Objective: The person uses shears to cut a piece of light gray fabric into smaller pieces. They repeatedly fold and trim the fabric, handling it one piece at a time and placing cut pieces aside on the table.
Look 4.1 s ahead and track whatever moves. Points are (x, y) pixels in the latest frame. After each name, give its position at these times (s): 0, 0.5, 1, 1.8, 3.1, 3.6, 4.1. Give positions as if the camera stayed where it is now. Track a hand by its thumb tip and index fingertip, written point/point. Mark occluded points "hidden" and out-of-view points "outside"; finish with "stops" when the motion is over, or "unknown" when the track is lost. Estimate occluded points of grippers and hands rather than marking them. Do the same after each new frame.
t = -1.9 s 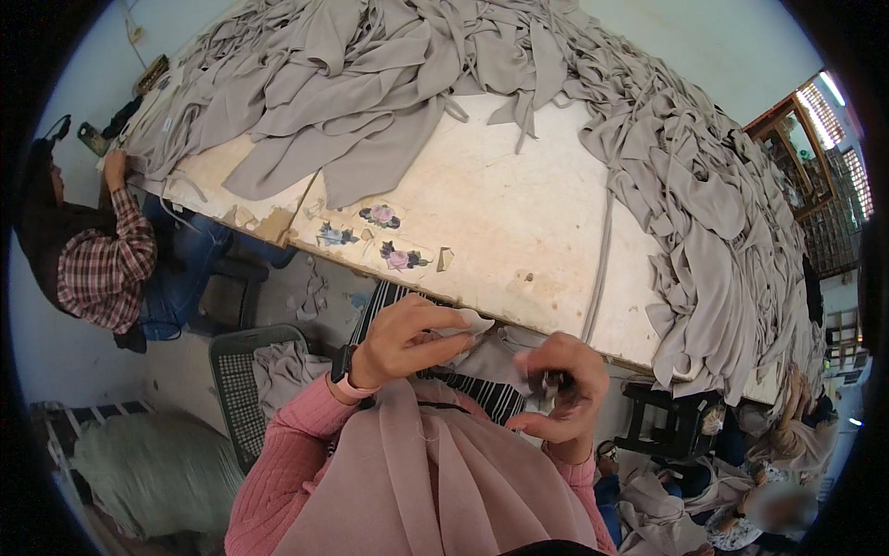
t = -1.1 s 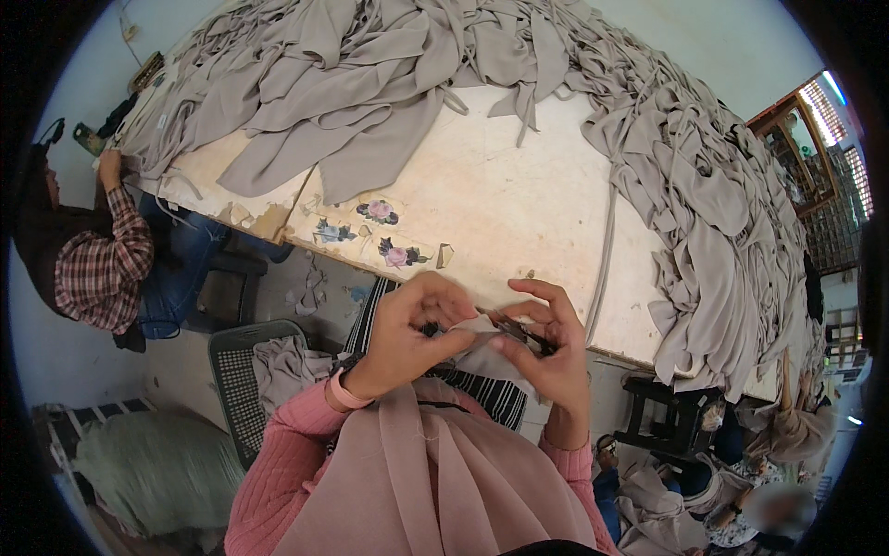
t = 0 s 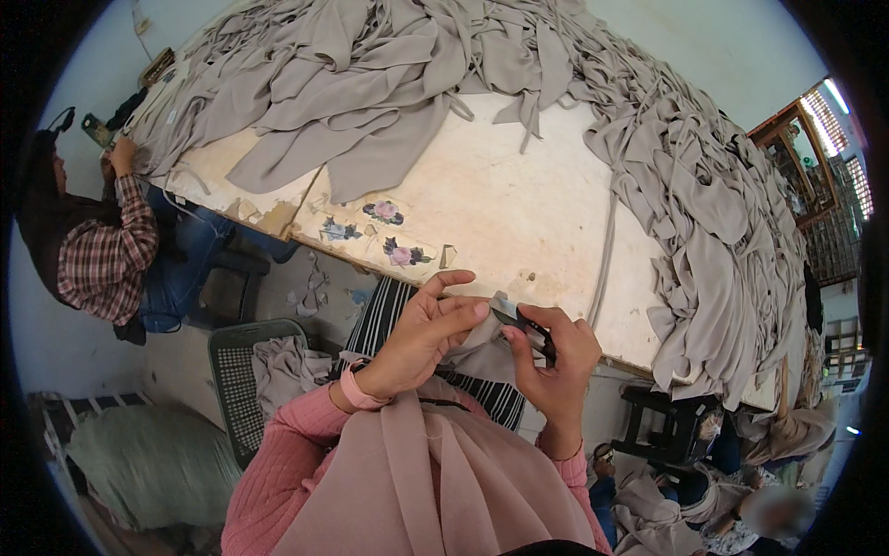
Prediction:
small black thread snips: (528, 329) (549, 325) (632, 288) (534, 321) (584, 319) (515, 325) (536, 334)
light gray fabric garment: (482, 347) (499, 361) (506, 329) (483, 332) (496, 344) (474, 332) (482, 348)
left hand: (474, 306)/(472, 275) (499, 338)/(503, 311) (472, 336)/(447, 312) (486, 337)/(471, 288) (486, 329)/(463, 295) (486, 317)/(455, 292) (479, 330)/(458, 313)
right hand: (509, 329)/(524, 313) (519, 319)/(528, 309) (603, 276)/(610, 284) (522, 326)/(537, 312) (550, 298)/(557, 289) (501, 321)/(518, 321) (504, 327)/(512, 311)

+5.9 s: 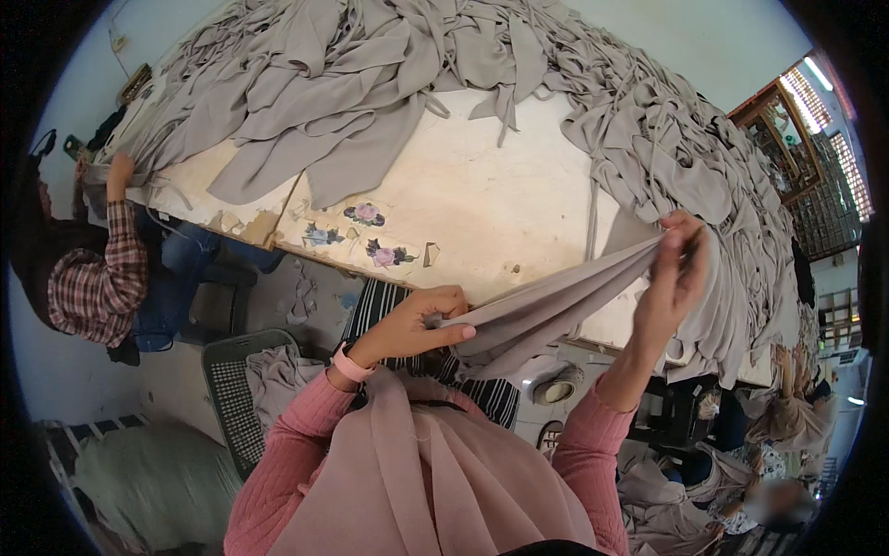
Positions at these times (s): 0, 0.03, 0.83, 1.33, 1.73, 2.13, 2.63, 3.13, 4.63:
small black thread snips: (685, 252) (707, 245) (828, 279) hidden hidden hidden (556, 328) hidden (594, 272)
light gray fabric garment: (542, 311) (550, 310) (628, 327) (692, 333) (645, 382) (537, 179) (453, 249) (499, 186) (494, 228)
left hand: (474, 336)/(449, 327) (472, 339)/(447, 330) (428, 361)/(425, 346) (554, 366)/(542, 326) (493, 354)/(512, 301) (367, 127)/(380, 121) (376, 235)/(358, 176) (264, 6)/outside (378, 223)/(373, 192)
right hand: (655, 235)/(655, 242) (677, 227)/(674, 234) (824, 250)/(818, 254) unknown

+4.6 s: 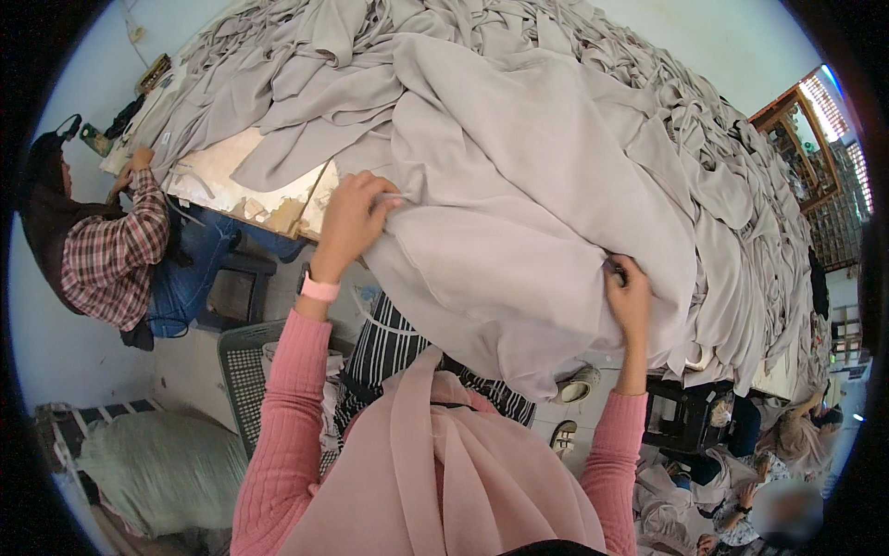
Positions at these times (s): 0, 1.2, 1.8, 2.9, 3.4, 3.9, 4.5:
small black thread snips: (617, 271) hidden hidden (522, 260) (506, 297) (512, 205) (554, 251)
light gray fabric garment with white label: hidden (527, 50) (554, 41) (487, 158) (488, 192) (466, 271) (471, 253)
left hand: (405, 214)/(401, 183) (258, 358)/(241, 318) (481, 168)/(485, 162) (447, 201)/(444, 166) (412, 232)/(412, 210) (393, 363)/(372, 337) (441, 267)/(440, 264)
right hand: (604, 272)/(610, 258) (545, 101)/(547, 91) (486, 306)/(481, 296) (509, 262)/(517, 247) (487, 316)/(487, 298) (507, 216)/(502, 183) (521, 271)/(531, 250)

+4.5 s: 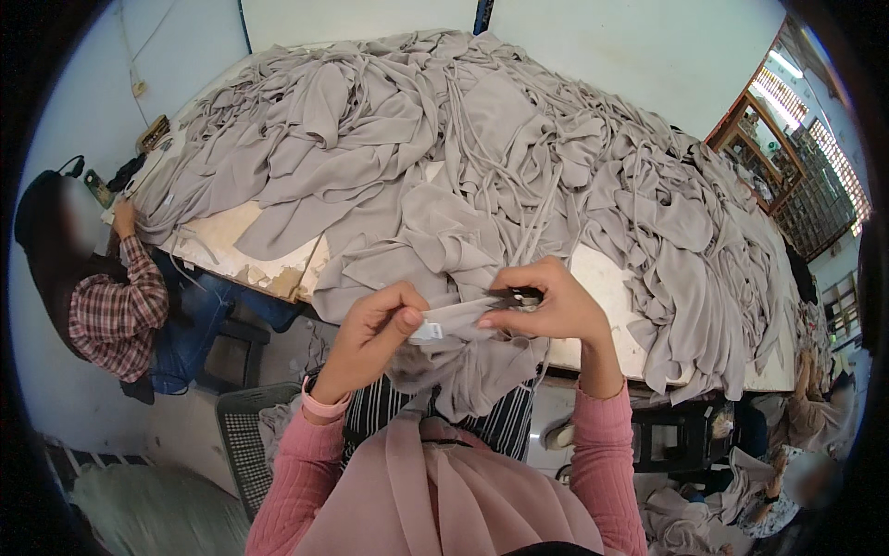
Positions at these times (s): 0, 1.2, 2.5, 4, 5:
small black thread snips: (515, 295) (477, 350) (505, 320) (488, 322) (531, 357)
light gray fabric garment with white label: (444, 299) (432, 289) (433, 281) (431, 285) (429, 291)
left hand: (423, 314)/(422, 314) (448, 311)/(463, 321) (453, 308)/(461, 314) (457, 307)/(467, 312) (439, 366)/(440, 368)
right hand: (489, 315)/(497, 297) (490, 332)/(474, 314) (502, 328)/(508, 303) (494, 327)/(491, 304) (483, 359)/(489, 342)

